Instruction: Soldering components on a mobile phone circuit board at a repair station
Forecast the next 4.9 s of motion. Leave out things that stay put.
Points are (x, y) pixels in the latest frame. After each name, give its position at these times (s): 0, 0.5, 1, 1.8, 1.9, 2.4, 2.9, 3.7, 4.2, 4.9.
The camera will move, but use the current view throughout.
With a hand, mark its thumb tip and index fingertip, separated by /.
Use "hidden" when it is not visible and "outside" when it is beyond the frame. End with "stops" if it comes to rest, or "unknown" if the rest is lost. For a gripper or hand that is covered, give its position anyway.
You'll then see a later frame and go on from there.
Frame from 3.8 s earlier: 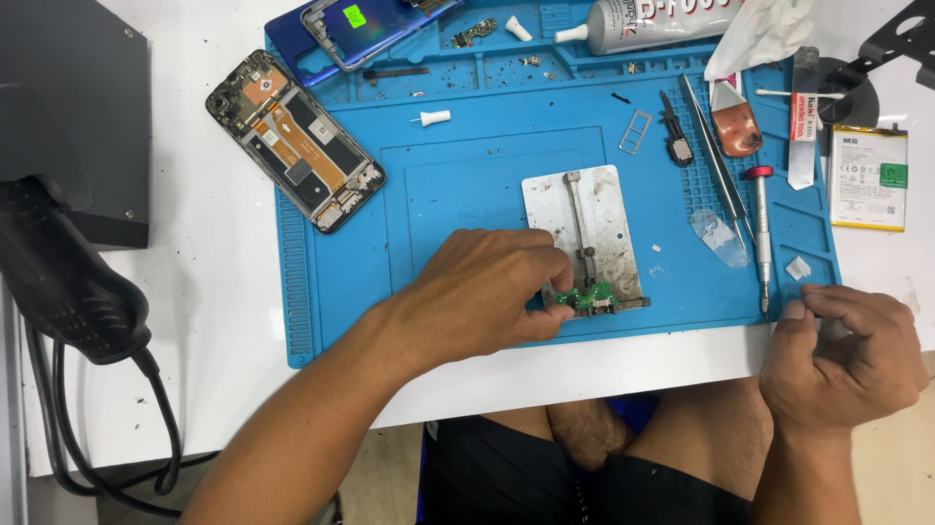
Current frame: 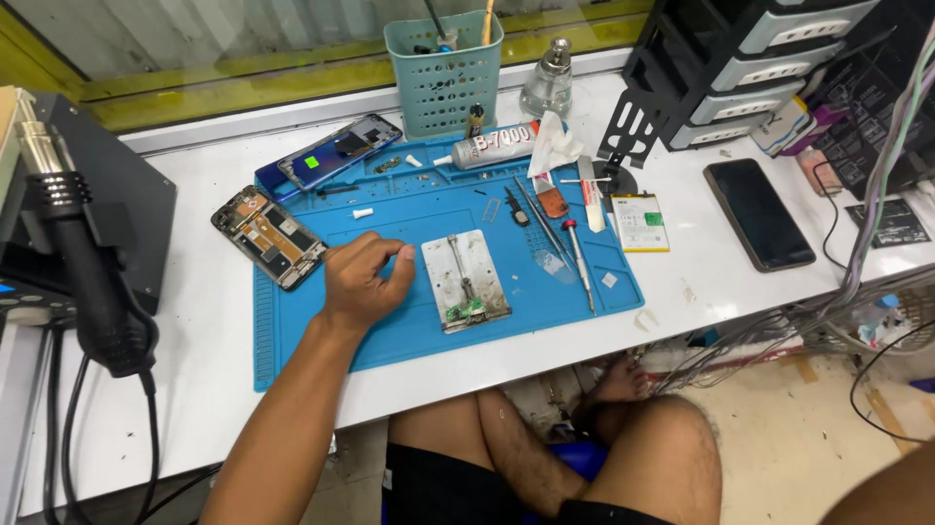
green and black soldering iron: hidden (684, 273) (544, 375) (525, 406) stops
left hand: (412, 247)/(406, 258) (412, 246)/(411, 259) (414, 256)/(414, 270) (415, 260)/(411, 276) stops

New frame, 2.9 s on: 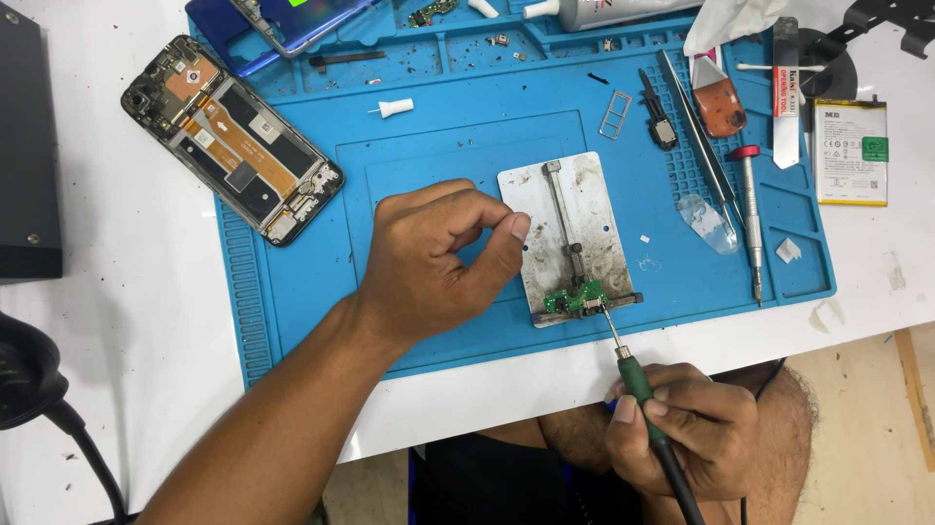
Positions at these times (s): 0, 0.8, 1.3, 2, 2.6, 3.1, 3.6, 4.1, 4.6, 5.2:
green and black soldering iron: (654, 435) (658, 435) (659, 435) (659, 437) (659, 428) (703, 420) (734, 413) (847, 416) outside hidden
left hand: (523, 218)/(510, 242) (521, 219)/(508, 242) (523, 219)/(512, 243) (521, 221)/(510, 244) (524, 220)/(512, 244) (516, 216)/(506, 237) (525, 220)/(511, 238) outside unknown
right hand: (629, 402)/(654, 402) (633, 399)/(652, 398) (632, 396)/(654, 396) (631, 401)/(654, 399) (636, 393)/(661, 402) (673, 382)/(693, 399) (704, 381)/(730, 391) (808, 369)/(855, 385) outside unknown

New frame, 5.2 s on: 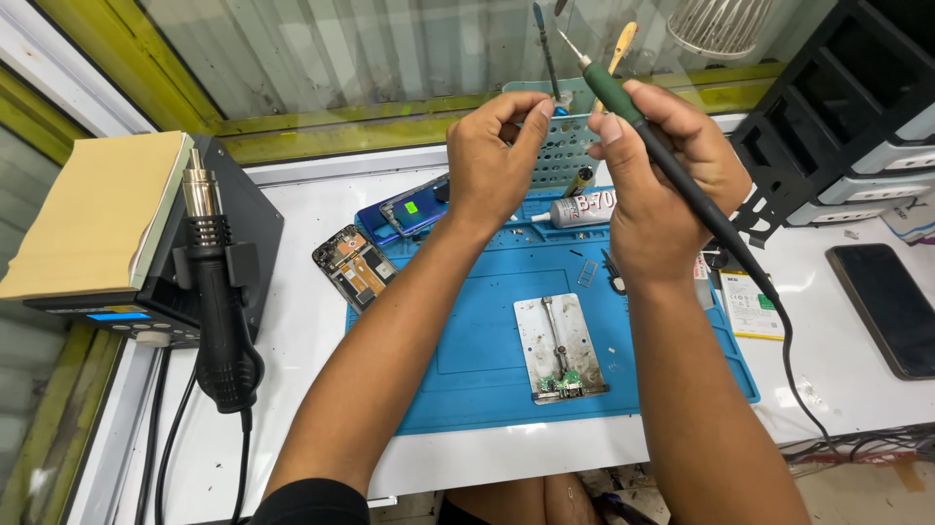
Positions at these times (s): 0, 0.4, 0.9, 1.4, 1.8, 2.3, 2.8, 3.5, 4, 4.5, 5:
green and black soldering iron: (647, 136) (653, 122) (680, 151) (731, 333) (693, 357) (712, 364) (704, 385) (691, 453) (653, 477) (647, 486) (641, 495)
thin piece of solder wire: hidden hidden hidden hidden hidden (656, 348) (669, 374) (561, 359) (559, 370) stops
left hand: (549, 104)/(554, 104) (541, 110)/(549, 110) (521, 124)/(530, 129) (601, 305)/(611, 304) (624, 355)/(632, 360) (615, 372)/(613, 361) (658, 386)/(663, 366) (555, 358)/(557, 357) (551, 366)/(553, 367) stops
right hand: (606, 115)/(636, 93) (609, 103)/(641, 81) (650, 139)/(678, 128) (704, 326)/(715, 307) (676, 354)/(675, 344) (704, 355)/(701, 357) (699, 384)/(693, 380) (668, 435)/(689, 430) (628, 448)/(654, 457) (624, 454)/(643, 453) (616, 459)/(638, 467)

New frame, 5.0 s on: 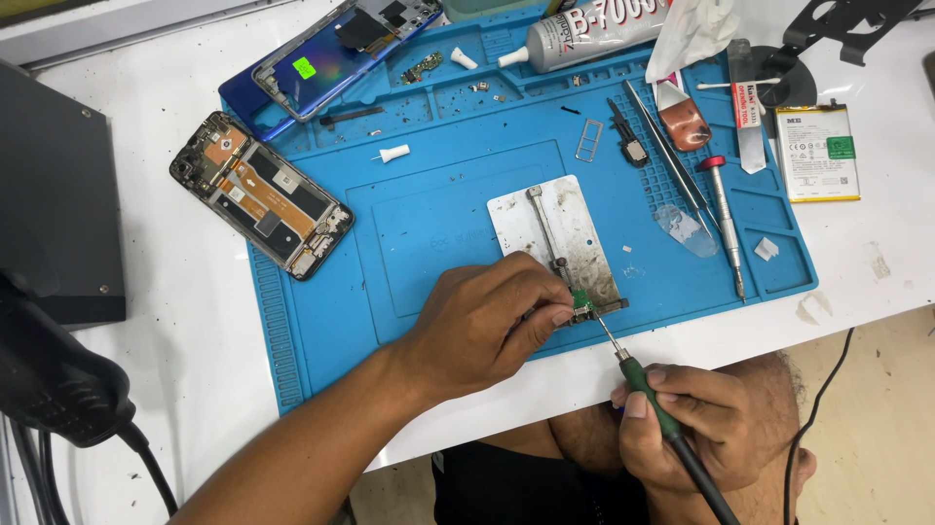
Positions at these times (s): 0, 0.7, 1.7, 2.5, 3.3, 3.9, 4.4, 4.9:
green and black soldering iron: (672, 433) (666, 431) (667, 430) (666, 432) (661, 432) (643, 435) (639, 434) (631, 433)
right hand: (639, 393)/(666, 397) (633, 390)/(660, 394) (632, 391)/(657, 394) (631, 392)/(653, 393) (628, 391)/(656, 395) (610, 394)/(637, 403) (610, 396)/(636, 407) (605, 392)/(618, 407)

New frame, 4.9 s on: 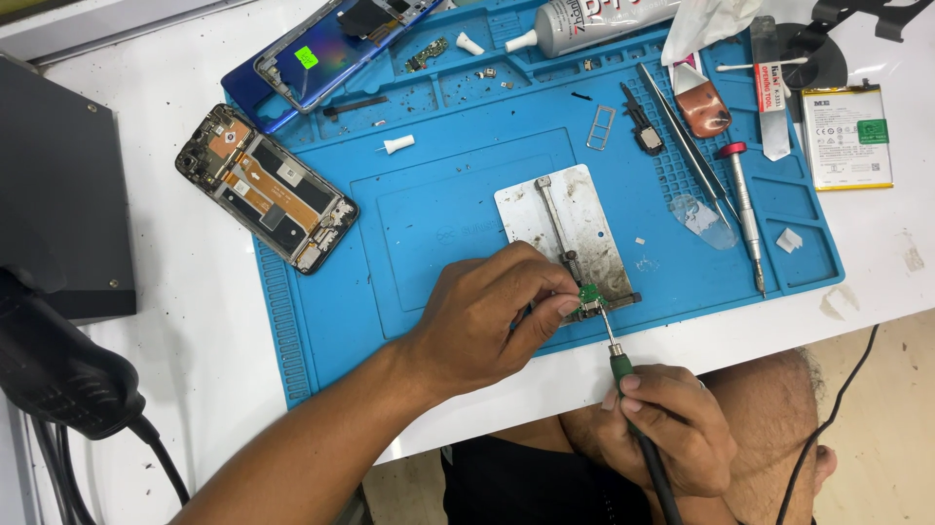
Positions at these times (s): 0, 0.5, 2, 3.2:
green and black soldering iron: (641, 430) (633, 434) (645, 432) (697, 423)
left hand: (571, 300)/(572, 292) (571, 299)/(570, 290) (569, 301)/(569, 290) (482, 236)/(468, 256)
right hand: (614, 388)/(628, 404) (602, 389)/(609, 410) (628, 382)/(619, 415) (656, 380)/(689, 397)

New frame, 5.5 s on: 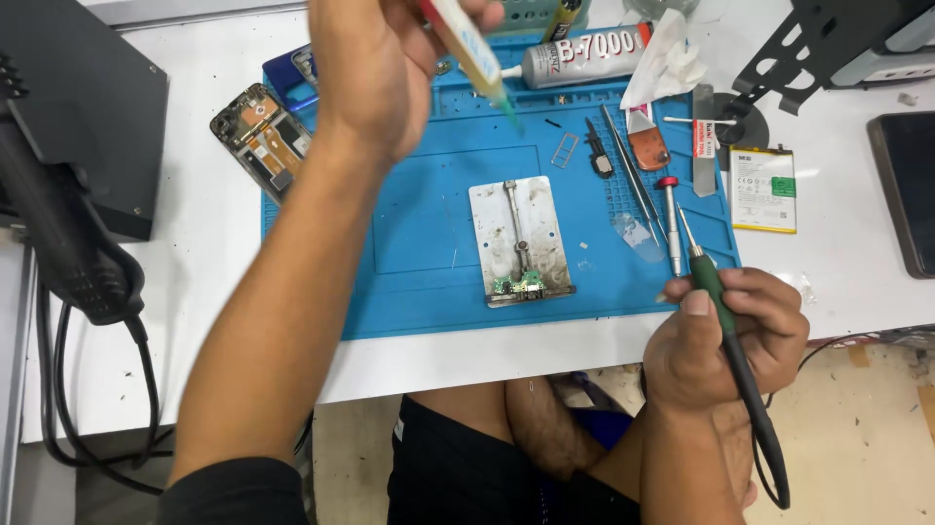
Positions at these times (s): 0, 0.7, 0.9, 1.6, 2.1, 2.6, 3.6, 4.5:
green and black soldering iron: (726, 332) (719, 339) (716, 346) stops
flux syringe with green tip and metal plunger: (465, 44) (525, 133) (525, 148) (521, 172) (526, 175) (530, 177) (541, 180) (541, 179)
left hand: outside (526, 23)/(577, 57) (501, 43)/(544, 82) (501, 96)/(532, 143) (509, 102)/(536, 148) (514, 104)/(539, 154) (533, 113)/(548, 161) (534, 115)/(549, 164)
right hand: (707, 297)/(732, 305) (702, 305)/(726, 314) (701, 309)/(724, 322) (696, 309)/(717, 319) stops

